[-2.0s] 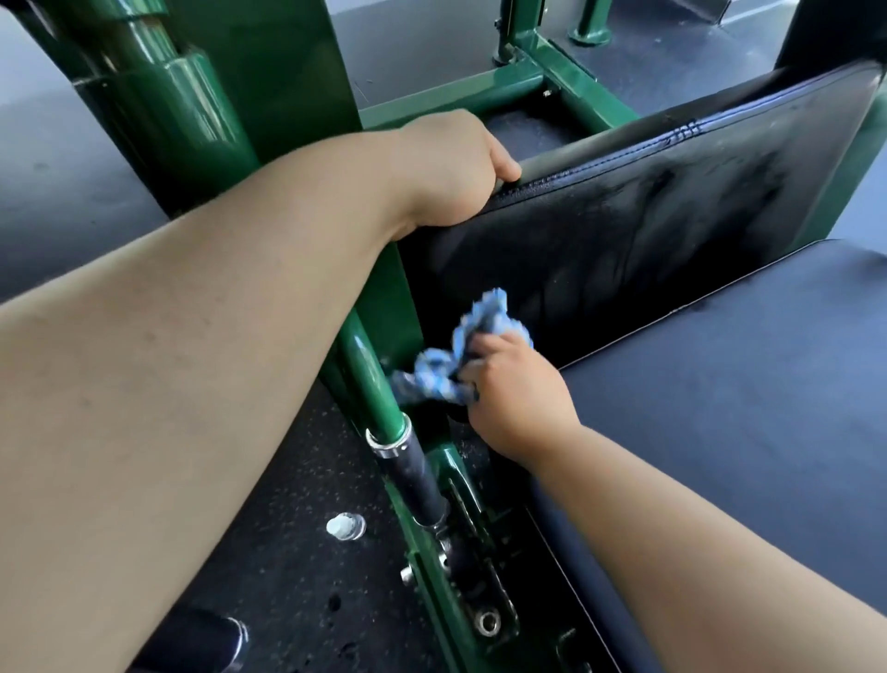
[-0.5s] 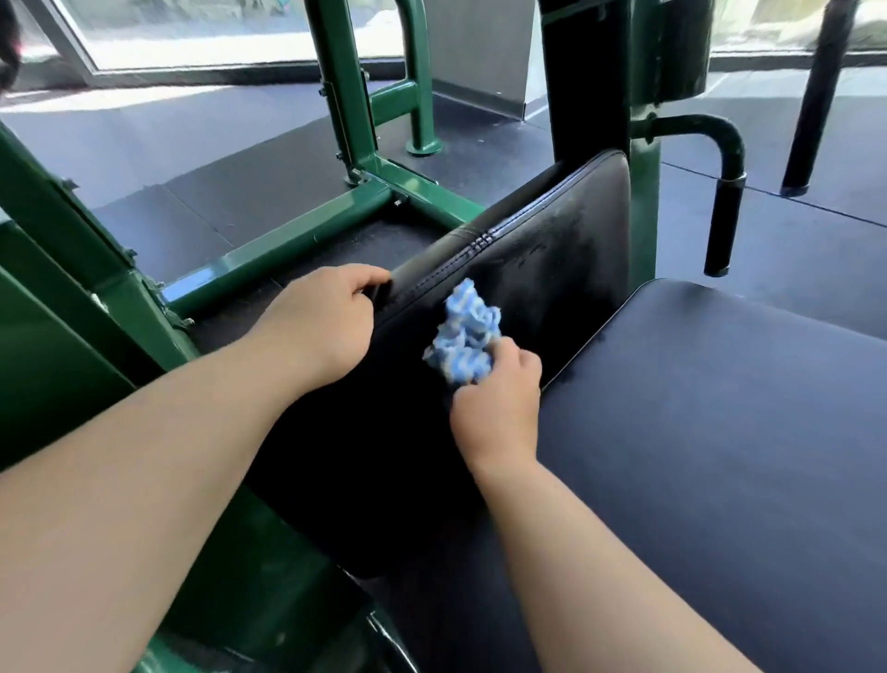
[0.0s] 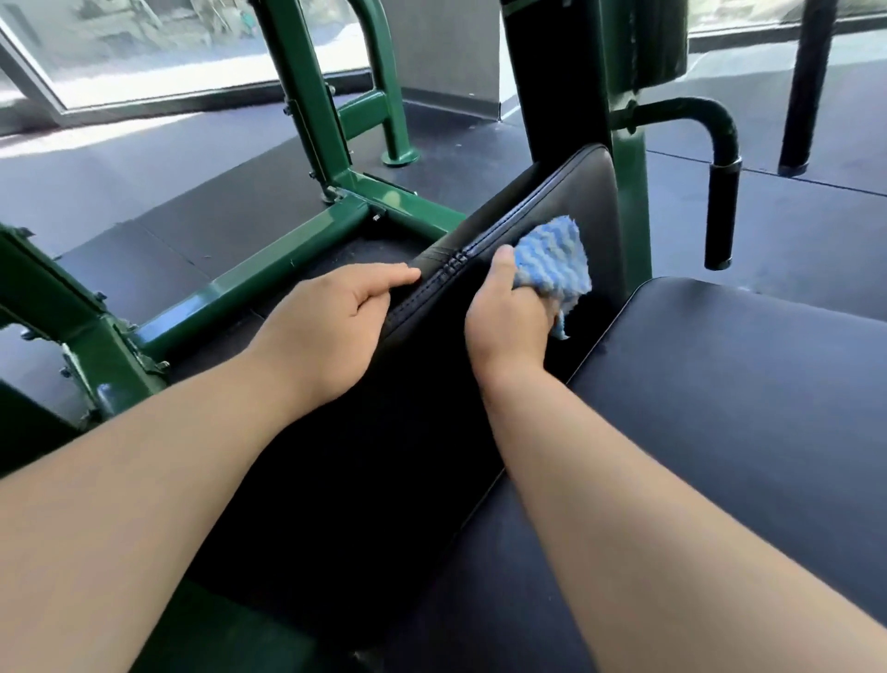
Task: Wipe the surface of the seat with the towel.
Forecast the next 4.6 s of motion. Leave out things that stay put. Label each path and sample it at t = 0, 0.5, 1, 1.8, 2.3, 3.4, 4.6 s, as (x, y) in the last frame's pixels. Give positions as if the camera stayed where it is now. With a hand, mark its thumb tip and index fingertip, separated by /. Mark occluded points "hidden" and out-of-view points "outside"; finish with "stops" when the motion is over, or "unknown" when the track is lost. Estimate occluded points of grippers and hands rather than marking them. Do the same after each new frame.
blue and white striped towel: (552, 264) (463, 352) (478, 353) (470, 393) (564, 336) (561, 299) (615, 291)
left hand: (381, 281)/(417, 259) (411, 249)/(438, 234) (409, 250)/(439, 235) (405, 250)/(437, 234) (400, 251)/(434, 238) (411, 252)/(444, 225) (535, 184)/(535, 163)
right hand: (473, 285)/(507, 271) (399, 375)/(418, 330) (432, 347)/(449, 308) (445, 347)/(477, 337) (524, 319)/(531, 328) (501, 331)/(503, 313) (578, 274)/(570, 292)

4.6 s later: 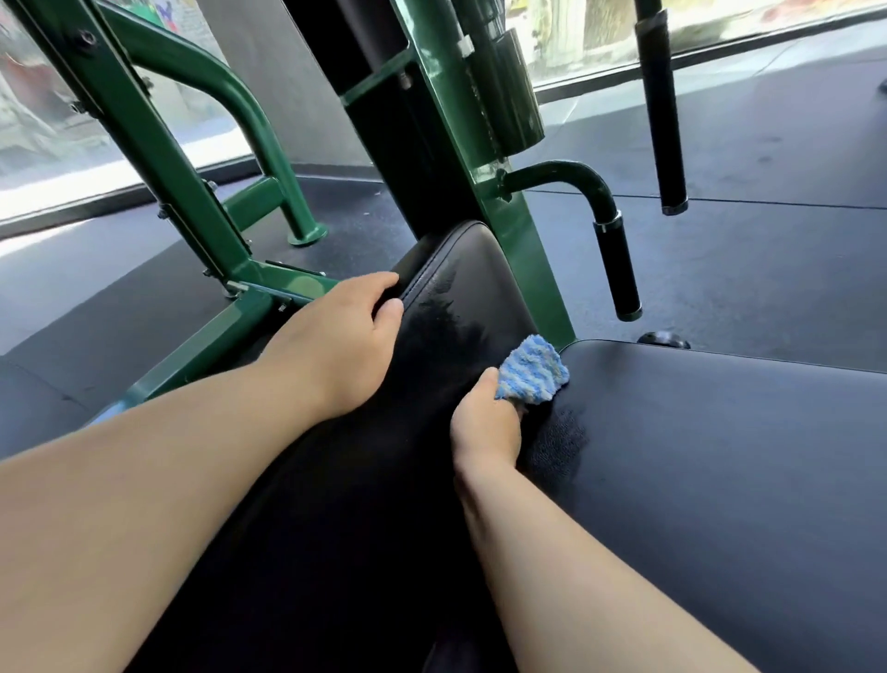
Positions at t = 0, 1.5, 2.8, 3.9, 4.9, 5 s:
blue and white striped towel: (531, 372) (559, 315) (372, 249) (76, 655) outside outside
left hand: (398, 291)/(401, 261) (426, 254)/(439, 226) (155, 323)/(184, 323) outside/(67, 516) outside (87, 602)/(73, 563)
right hand: (485, 364)/(486, 376) (522, 303)/(520, 323) (324, 290)/(359, 325) (73, 611)/outside (232, 468)/(194, 427) (250, 435)/(213, 396)

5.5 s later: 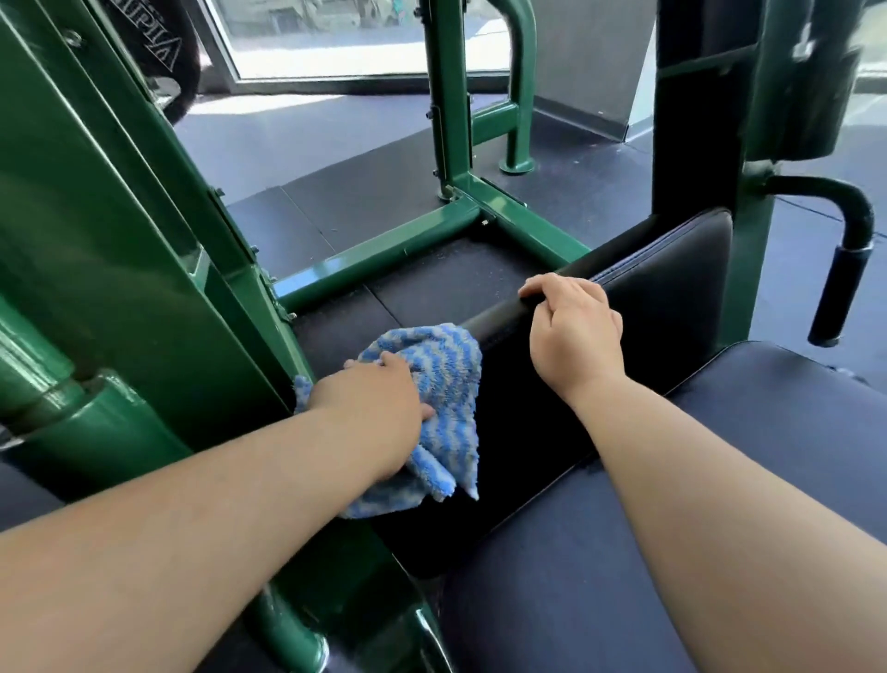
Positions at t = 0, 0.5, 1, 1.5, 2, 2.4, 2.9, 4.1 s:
blue and white striped towel: (423, 409) (465, 378) (457, 345) (448, 359) (463, 308) (485, 278) (476, 244) (530, 317)
left hand: (413, 401)/(401, 367) (471, 329)/(454, 321) (436, 292)/(413, 304) (366, 323)/(378, 319) (415, 306)/(376, 274) (379, 265)/(376, 252) (501, 206)/(486, 224) (493, 313)/(508, 290)
right hand: (546, 305)/(518, 293) (529, 267)/(518, 300) (488, 255)/(503, 260) (469, 294)/(461, 265) (538, 232)/(539, 252) (549, 249)/(560, 255) (510, 199)/(475, 239) (540, 326)/(542, 316)

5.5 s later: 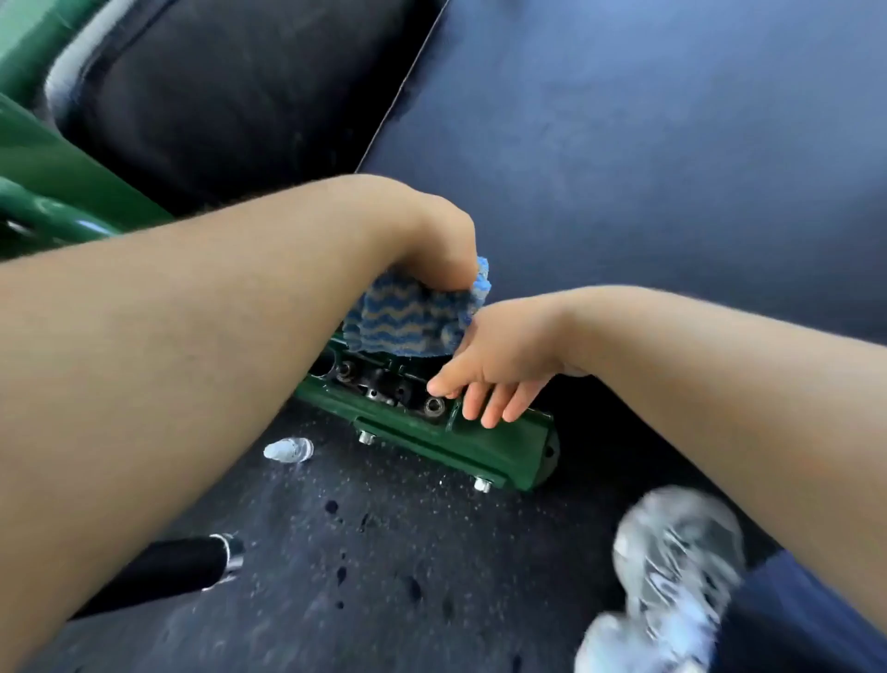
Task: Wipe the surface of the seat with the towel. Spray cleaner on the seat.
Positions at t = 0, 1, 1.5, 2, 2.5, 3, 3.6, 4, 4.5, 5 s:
blue and white striped towel: (413, 314) (259, 565) (394, 480) (790, 71) outside outside outside outside outside outside
small clear spray bottle: (290, 450) (290, 450) (388, 409) outside outside outside outside outside outside outside
left hand: (449, 270)/(437, 282) (223, 582)/(230, 550) (353, 466)/(366, 438) (789, 11)/outside outside outside outside outside outside outside
right hand: (428, 383)/(453, 393) (289, 479)/(246, 433) (363, 406)/(383, 404) outside outside outside outside outside outside outside

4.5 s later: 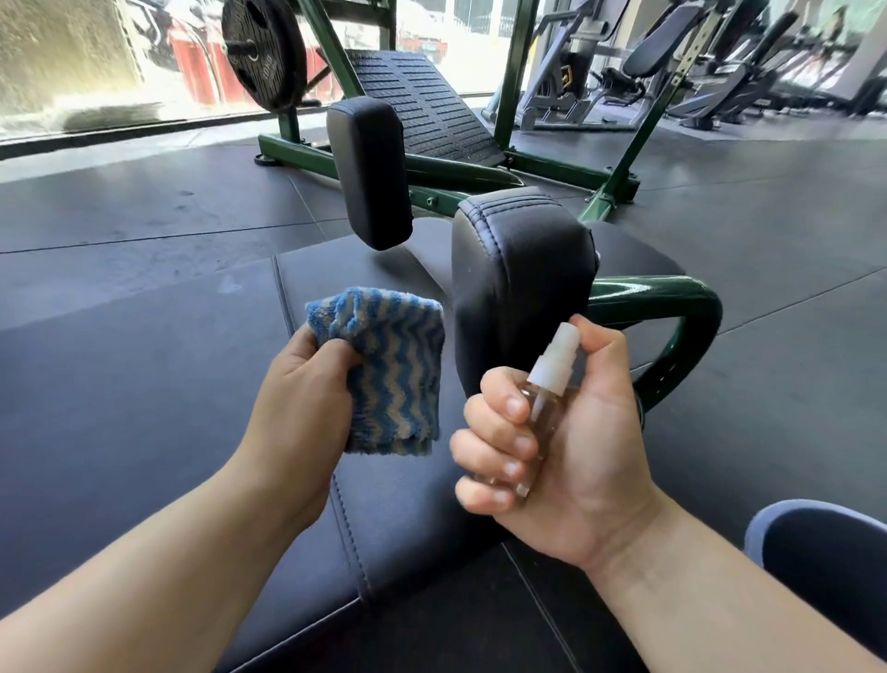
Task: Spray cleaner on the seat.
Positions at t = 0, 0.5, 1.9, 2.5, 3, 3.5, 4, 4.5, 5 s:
blue and white striped towel: (385, 369) (394, 385) (366, 365) (474, 196) (519, 181) (519, 178) (372, 326) (245, 348) (276, 211)
small clear spray bottle: (538, 409) (570, 420) (440, 445) (638, 278) (651, 191) (622, 206) (650, 216) (442, 197) (387, 59)
left hand: (351, 350)/(378, 332) (361, 368)/(388, 344) (382, 343)/(408, 324) (502, 206)/(520, 152) (486, 129)/(538, 182) (527, 174)/(523, 218) (348, 304)/(372, 285) (234, 313)/(259, 321) (245, 156)/(278, 179)
right hand: (563, 314)/(525, 415) (572, 349)/(536, 428) (462, 346)/(415, 422) (642, 151)/(604, 291) (546, 128)/(631, 209) (587, 101)/(599, 206) (679, 140)/(653, 194) (415, 103)/(416, 47) (368, 70)/(344, 31)

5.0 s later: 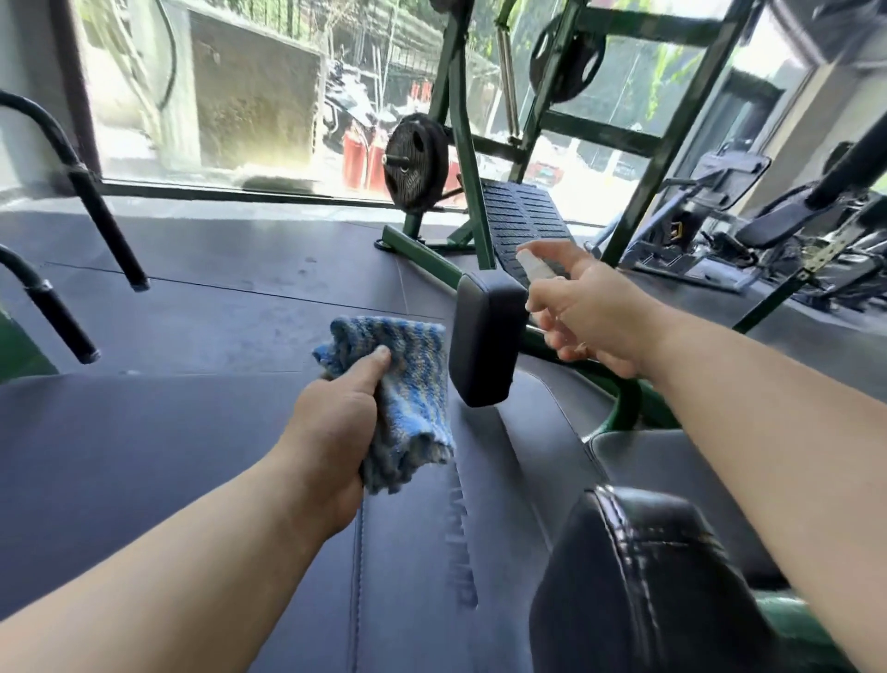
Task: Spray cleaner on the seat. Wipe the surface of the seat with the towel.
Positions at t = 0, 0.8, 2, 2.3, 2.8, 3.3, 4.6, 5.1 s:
blue and white striped towel: (399, 400) (440, 369) (409, 419) (402, 424) (323, 483) outside outside (704, 570)
small clear spray bottle: (546, 284) (538, 262) (500, 309) (498, 300) (493, 306) outside outside hidden
left hand: (391, 348)/(410, 365) (434, 328)/(442, 340) (398, 383)/(413, 398) (388, 387)/(402, 401) (313, 433)/(331, 450) outside outside (779, 561)/(760, 515)
right hand: (526, 290)/(512, 251) (526, 267)/(512, 250) (496, 316)/(467, 285) (496, 311)/(460, 276) (484, 312)/(475, 294) outside outside (728, 499)/(696, 522)

